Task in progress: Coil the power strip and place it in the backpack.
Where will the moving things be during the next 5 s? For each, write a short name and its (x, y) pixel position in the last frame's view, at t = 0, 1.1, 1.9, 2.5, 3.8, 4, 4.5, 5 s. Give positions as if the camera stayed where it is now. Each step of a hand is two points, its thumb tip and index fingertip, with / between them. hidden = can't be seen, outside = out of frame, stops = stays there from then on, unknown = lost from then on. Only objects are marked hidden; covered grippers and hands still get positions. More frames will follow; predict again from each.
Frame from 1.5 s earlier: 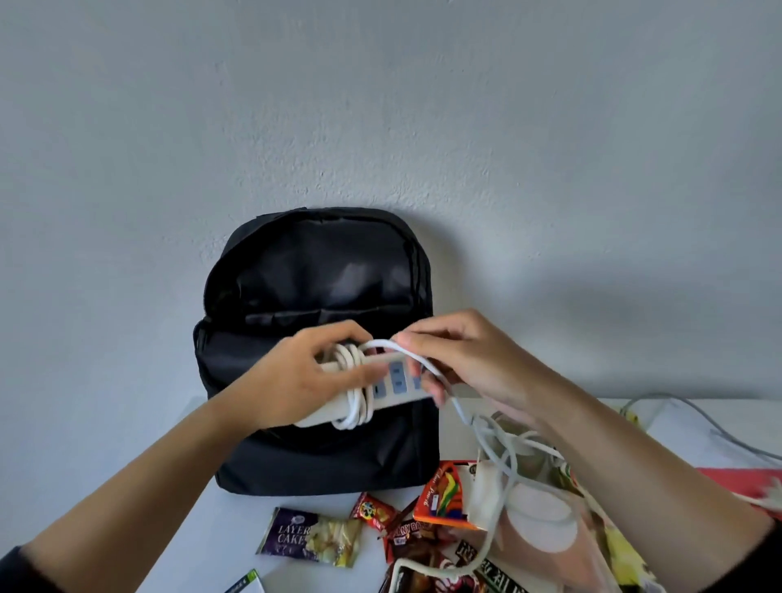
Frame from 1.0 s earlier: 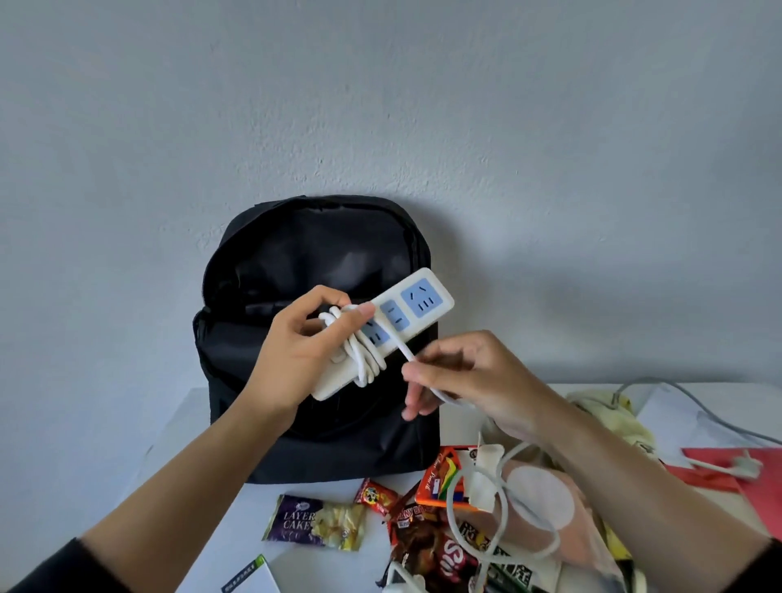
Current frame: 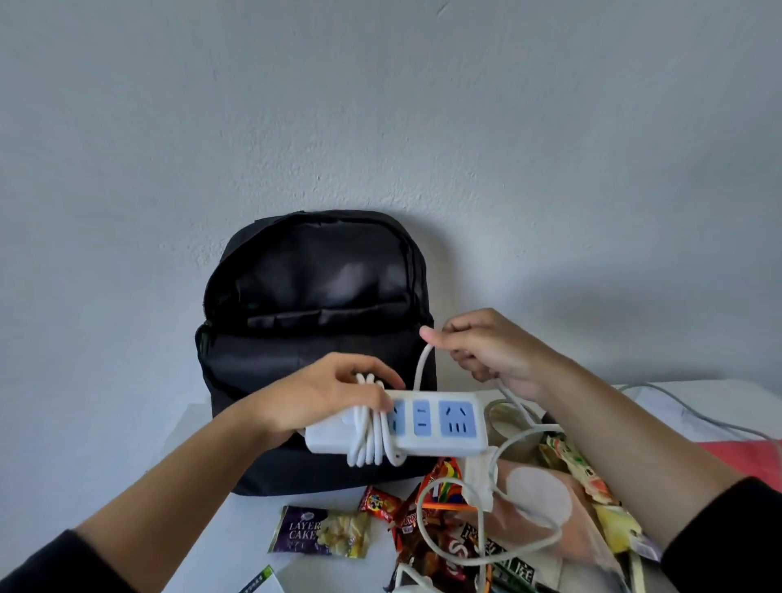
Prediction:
white power strip with blue sockets and white cord: (396, 423) (363, 294) (391, 399) (356, 300) (356, 288) (350, 271) (362, 245) (343, 240)
black backpack: (318, 348) (318, 348) (318, 348) (318, 348) (318, 348) (318, 348) (318, 348) (322, 333)
left hand: (396, 403)/(412, 384) (352, 276)/(356, 290) (405, 381)/(407, 359) (349, 276)/(336, 290) (351, 267)/(344, 266) (329, 250)/(333, 262) (346, 234)/(343, 231) (296, 282)/(289, 289)
right hand: (418, 335)/(460, 351) (418, 340)/(454, 402) (418, 306)/(406, 319) (419, 357)/(410, 377) (381, 291)/(377, 266) (366, 274)/(355, 253) (352, 217)/(337, 229) (324, 234)/(344, 219)

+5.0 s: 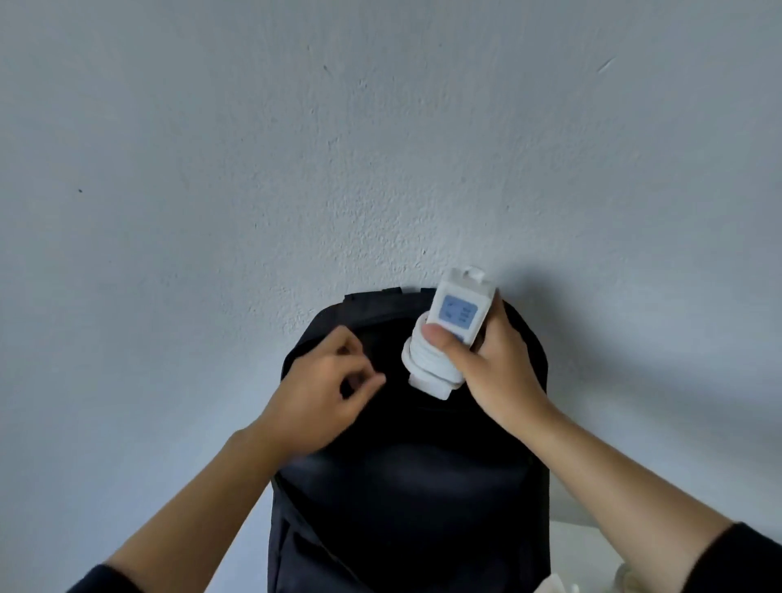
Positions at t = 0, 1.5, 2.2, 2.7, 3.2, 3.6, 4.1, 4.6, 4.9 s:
white power strip with long grey cord: hidden hidden outside outside outside outside (654, 580) outside outside
black backpack: (412, 459) (411, 467) (426, 479) stops
left hand: (385, 378)/(375, 381) (390, 424)/(381, 409) outside outside outside outside/(602, 585) (724, 589)/(616, 555) outside/(683, 577) outside/(738, 499)
right hand: (426, 327)/(450, 306) (407, 423)/(414, 411) outside outside outside outside outside outside/(675, 548) outside/(660, 531)

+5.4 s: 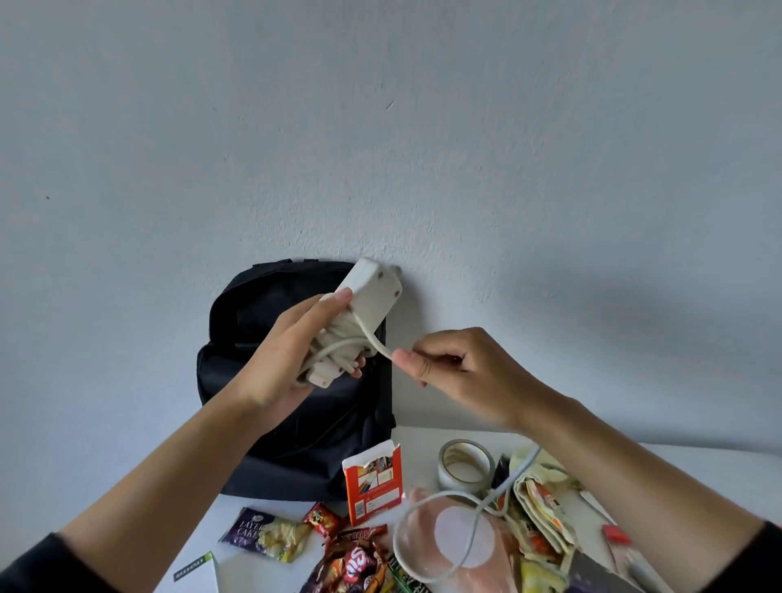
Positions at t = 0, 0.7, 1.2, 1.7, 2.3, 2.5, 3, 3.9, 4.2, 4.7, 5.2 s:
white power strip with long grey cord: (349, 323) (357, 375) (353, 375) (327, 327) (336, 322) (344, 329) (351, 332) (351, 424) (338, 359) (325, 321) (335, 335)
left hand: (353, 300)/(369, 322) (384, 399)/(389, 344) (391, 400)/(384, 365) (347, 303)/(323, 325) (343, 313)/(356, 321) (350, 313)/(365, 331) (368, 303)/(383, 341) (389, 441)/(392, 394) (377, 371)/(344, 351) (338, 282)/(339, 311) (339, 314)/(359, 335)
right hand: (396, 355)/(437, 387) (403, 364)/(432, 379) (357, 353)/(372, 377) (382, 330)/(377, 342) (377, 329)/(391, 320) (382, 308)/(372, 285) (383, 333)/(382, 282) (373, 392)/(389, 387) (376, 346)/(359, 332) (387, 335)/(389, 360) (384, 347)/(426, 380)

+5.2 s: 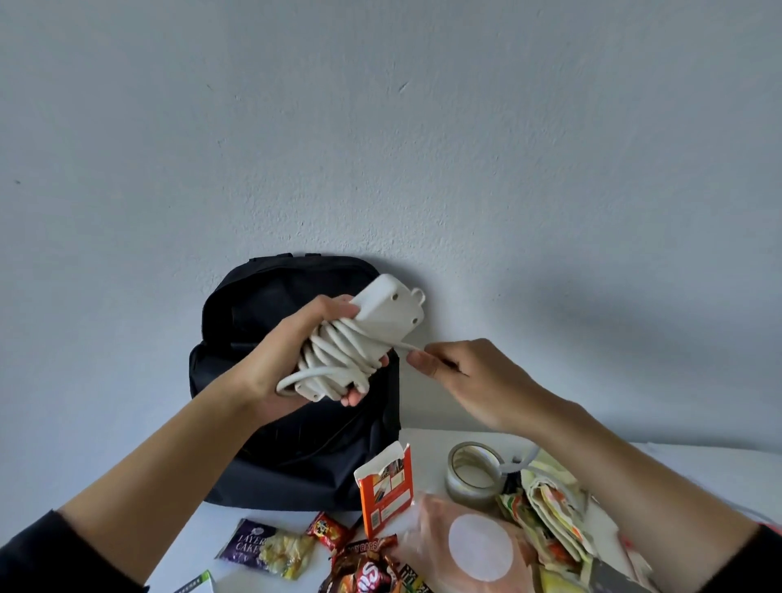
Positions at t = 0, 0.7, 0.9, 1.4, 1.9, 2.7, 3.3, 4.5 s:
white power strip with long grey cord: (356, 339) (378, 410) (377, 398) (364, 363) (387, 438) (389, 367) (373, 380) (372, 376)
left hand: (362, 316)/(381, 339) (429, 399)/(402, 389) (419, 377)/(378, 379) (365, 325)/(390, 367) (429, 435)/(424, 391) (402, 331)/(394, 338) (395, 361)/(385, 370) (388, 333)/(383, 363)
right hand: (407, 352)/(450, 387) (400, 377)/(405, 401) (409, 354)/(406, 389) (447, 387)/(461, 430) (431, 381)/(453, 392) (427, 372)/(432, 366) (461, 386)/(504, 394) (413, 377)/(415, 382)

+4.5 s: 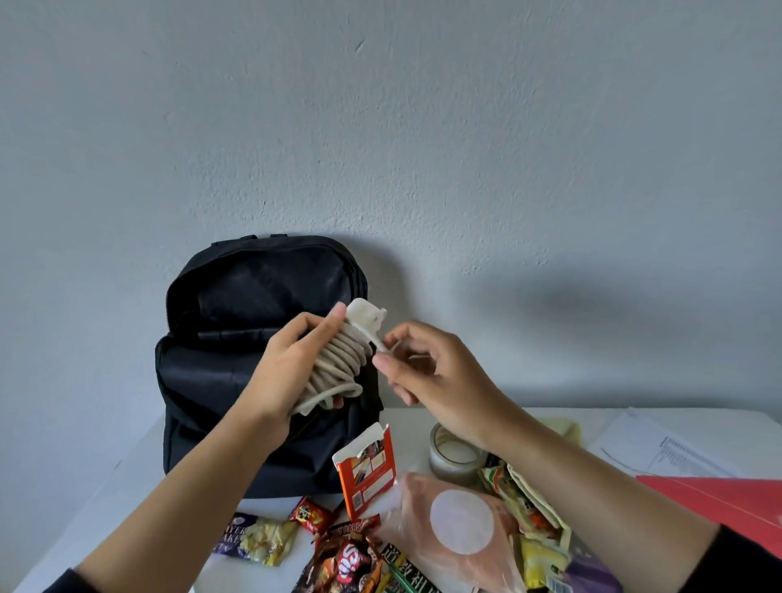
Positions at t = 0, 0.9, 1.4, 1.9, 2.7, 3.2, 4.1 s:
white power strip with long grey cord: (336, 357) (354, 390) (369, 408) (347, 357) (357, 399) (373, 393) (351, 343)
left hand: (350, 312)/(350, 343) (379, 361)/(374, 363) (411, 405)/(404, 377) (360, 313)/(367, 330) (384, 371)/(390, 371) (407, 379)/(408, 353) (350, 296)/(381, 323)
right hand: (379, 356)/(382, 361) (410, 378)/(420, 384) (395, 362)/(382, 359) (389, 346)/(388, 350) (394, 412)/(430, 401) (386, 351)/(392, 374) (414, 347)/(445, 411)

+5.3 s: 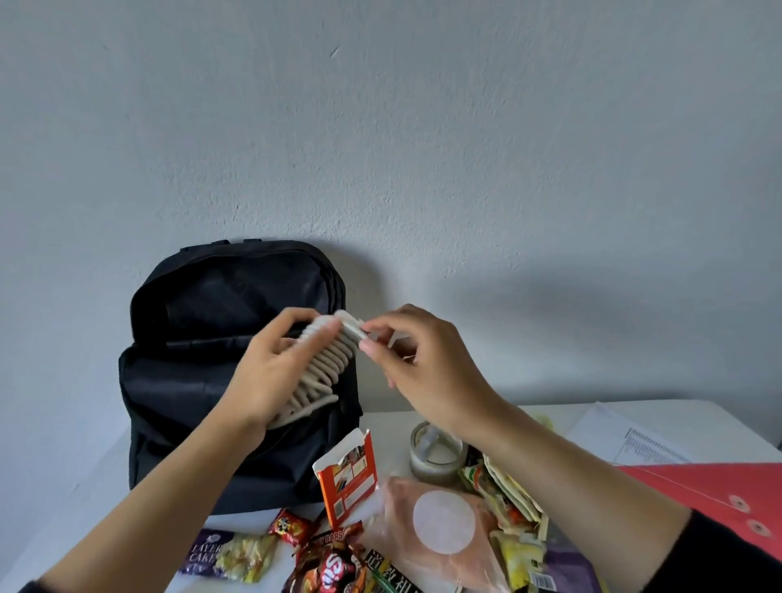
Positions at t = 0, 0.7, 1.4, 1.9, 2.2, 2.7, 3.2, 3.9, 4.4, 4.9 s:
white power strip with long grey cord: (318, 367) (344, 447) (328, 375) (349, 391) (334, 377) (298, 323) (278, 310) (295, 282) (282, 300) (279, 325)
left hand: (338, 322)/(335, 324) (397, 439)/(393, 410) (349, 351)/(341, 330) (346, 350)/(351, 336) (330, 345)/(336, 321) (280, 295)/(294, 284) (253, 287)/(273, 287) (223, 384)/(237, 380) (261, 361)/(268, 333) (268, 368)/(273, 350)
right hand: (366, 340)/(359, 334) (386, 426)/(392, 410) (370, 329)/(349, 330) (342, 339)/(351, 344) (332, 338)/(338, 327) (281, 315)/(307, 271) (256, 309)/(276, 264) (278, 291)/(307, 250) (267, 319)/(279, 271) (265, 347)/(279, 322)

